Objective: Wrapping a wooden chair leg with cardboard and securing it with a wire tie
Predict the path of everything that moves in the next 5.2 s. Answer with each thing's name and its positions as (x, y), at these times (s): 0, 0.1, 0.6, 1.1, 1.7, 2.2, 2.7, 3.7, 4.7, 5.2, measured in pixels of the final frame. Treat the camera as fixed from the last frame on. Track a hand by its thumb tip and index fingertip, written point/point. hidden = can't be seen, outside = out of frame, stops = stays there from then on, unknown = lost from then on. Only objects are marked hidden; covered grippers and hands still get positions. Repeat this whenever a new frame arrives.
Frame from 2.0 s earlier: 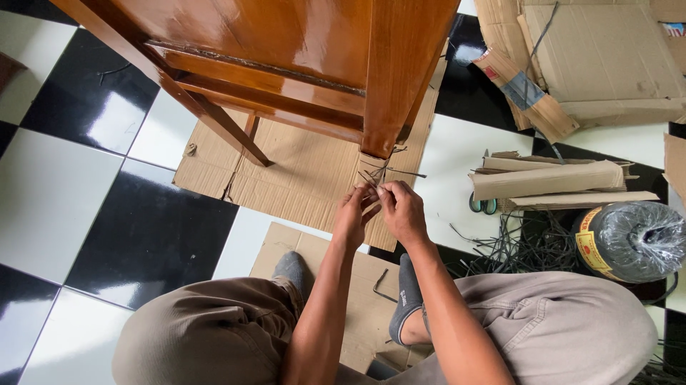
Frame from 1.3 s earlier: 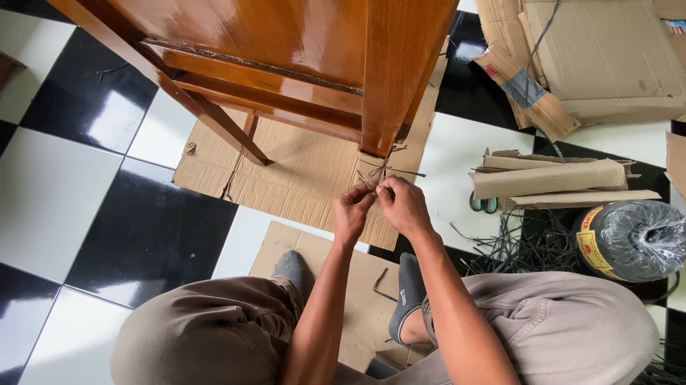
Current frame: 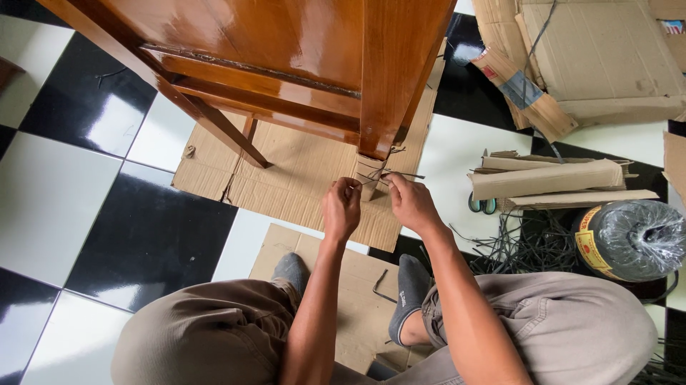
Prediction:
left hand: (359, 189)/(361, 188) (363, 193)/(369, 188) (371, 195)/(377, 190) (372, 190)/(374, 186) (381, 195)/(381, 189) (385, 203)/(384, 196) (377, 197)/(375, 193) (345, 181)/(368, 182) (373, 186)/(376, 187) (371, 186)/(377, 187)
right hand: (392, 187)/(386, 183) (394, 190)/(384, 184) (386, 196)/(380, 192) (386, 189)/(379, 185) (388, 189)/(382, 186) (380, 186)/(383, 187) (375, 189)/(372, 186) (378, 186)/(375, 182) (382, 187)/(382, 186) (383, 189)/(379, 184)

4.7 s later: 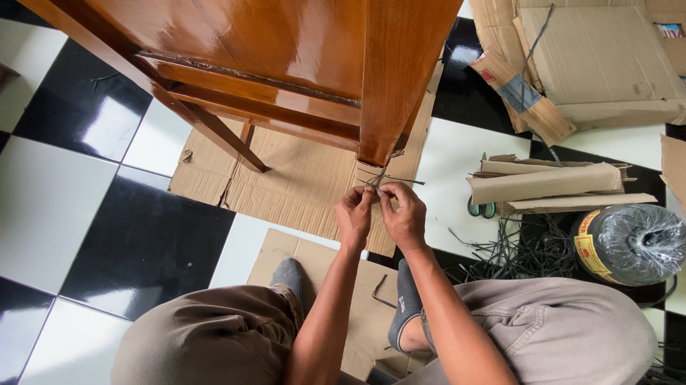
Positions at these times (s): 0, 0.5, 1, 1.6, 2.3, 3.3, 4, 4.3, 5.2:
black tie strand: (373, 187) (372, 185) (371, 186) (371, 185) (370, 186) (376, 186) (377, 186) (377, 188) (357, 181)
left hand: (371, 191)/(375, 191) (370, 191)/(375, 192) (370, 190)/(374, 192) (369, 193)/(369, 187) (369, 193)/(369, 188) (365, 190)/(366, 188) (364, 185)/(364, 187) (364, 188)/(364, 190) (391, 235)/(388, 236)
right hand: (381, 192)/(381, 190) (382, 194)/(378, 189) (380, 197)/(375, 190) (378, 193)/(376, 189) (378, 193)/(374, 190) (390, 189)/(392, 185) (391, 185)/(394, 189) (395, 188)/(395, 196) (420, 238)/(427, 235)

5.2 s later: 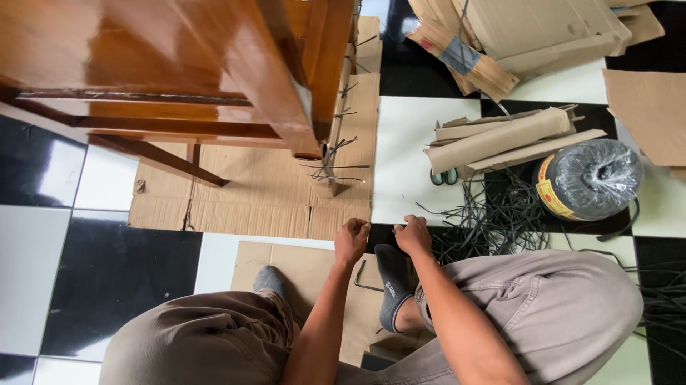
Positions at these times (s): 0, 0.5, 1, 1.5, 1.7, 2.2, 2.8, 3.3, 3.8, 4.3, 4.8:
black tie strand: hidden (428, 210) (430, 211) (367, 214) (363, 214) (340, 211) (328, 172) (322, 185) (323, 195) (333, 208) (335, 206)
left hand: (368, 227)/(366, 228) (372, 231)/(372, 232) (373, 233)/(372, 234) (375, 219)/(369, 203) (367, 214)/(370, 215) (330, 204)/(338, 204) (295, 167)/(299, 160) (298, 188)/(299, 186) (307, 205)/(308, 207) (333, 206)/(332, 207) (339, 209)/(337, 208)
right hand: (399, 224)/(406, 219) (417, 227)/(430, 222) (436, 226)/(441, 216) (370, 209)/(366, 204) (362, 201)/(359, 200) (356, 213)/(353, 221) (332, 172)/(329, 169) (336, 170)/(335, 176) (329, 188)/(335, 196) (338, 213)/(337, 219) (350, 207)/(348, 201)

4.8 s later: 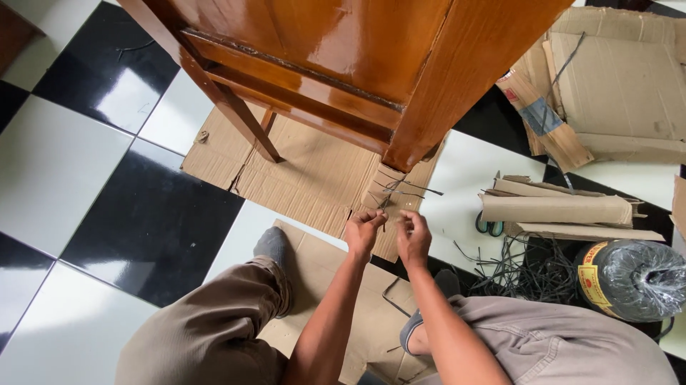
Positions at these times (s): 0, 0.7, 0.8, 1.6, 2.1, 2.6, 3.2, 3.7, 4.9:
black tie strand: (384, 214) (382, 208) (382, 207) (380, 202) (381, 203) (382, 205) (386, 200) (385, 201) (384, 210)
left hand: (387, 218)/(384, 216) (382, 221)/(381, 216) (381, 220)/(381, 219) (376, 207)/(380, 203) (382, 212)/(381, 203) (380, 214)/(378, 210) (374, 206)/(371, 206) (372, 205)/(370, 204) (389, 217)/(387, 216)
right hand: (400, 220)/(400, 214) (386, 211)/(382, 205) (387, 212)/(382, 205) (385, 208)/(386, 208) (385, 211)/(385, 207) (391, 211)/(390, 204) (402, 200)/(404, 206) (409, 195)/(409, 202) (395, 215)/(395, 218)

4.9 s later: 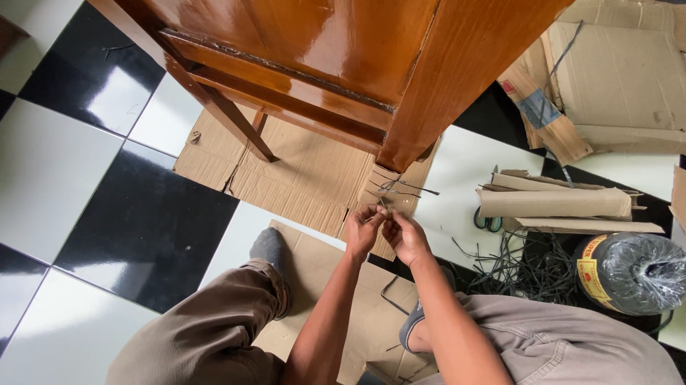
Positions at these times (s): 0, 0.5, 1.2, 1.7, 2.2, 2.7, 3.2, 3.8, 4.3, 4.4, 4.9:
left hand: (388, 213)/(386, 213) (384, 215)/(384, 213) (382, 218)/(380, 217) (368, 195)/(374, 198) (379, 199)/(381, 203) (379, 201)/(381, 202) (380, 206)/(377, 198) (372, 198)/(375, 199) (369, 195)/(373, 195) (370, 196)/(374, 199) (383, 200)/(383, 201)
right hand: (394, 211)/(394, 214) (382, 204)/(383, 206) (387, 206)/(383, 201) (384, 202)/(384, 200) (389, 204)/(386, 203) (388, 203)/(385, 198) (386, 204)/(384, 201) (393, 202)/(394, 198) (393, 203)/(395, 201) (392, 204)/(393, 204) (387, 208)/(386, 208)

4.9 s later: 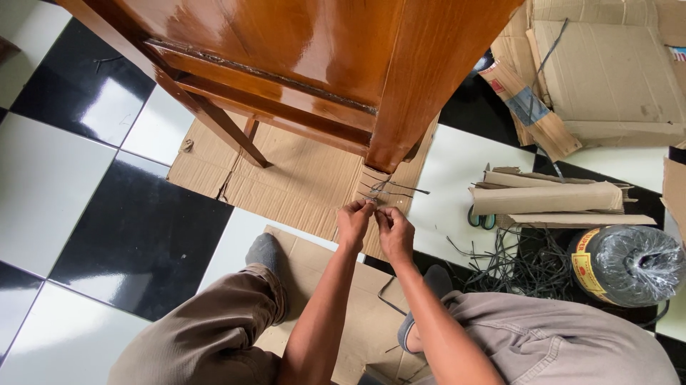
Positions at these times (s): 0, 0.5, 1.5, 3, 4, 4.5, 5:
black tie strand: hidden hidden hidden (452, 229) (421, 227) (415, 235) (402, 229)
left hand: (375, 205)/(374, 205) (374, 202)/(375, 203) (379, 244)/(377, 243) (390, 244)/(388, 245) (395, 242)/(393, 240) (396, 255)/(396, 250) (353, 223)/(353, 218)
right hand: (378, 212)/(377, 213) (377, 215)/(376, 218) (405, 243)/(403, 242) (429, 242)/(434, 225) (412, 242)/(412, 241) (419, 231)/(417, 232) (409, 220)/(407, 221)

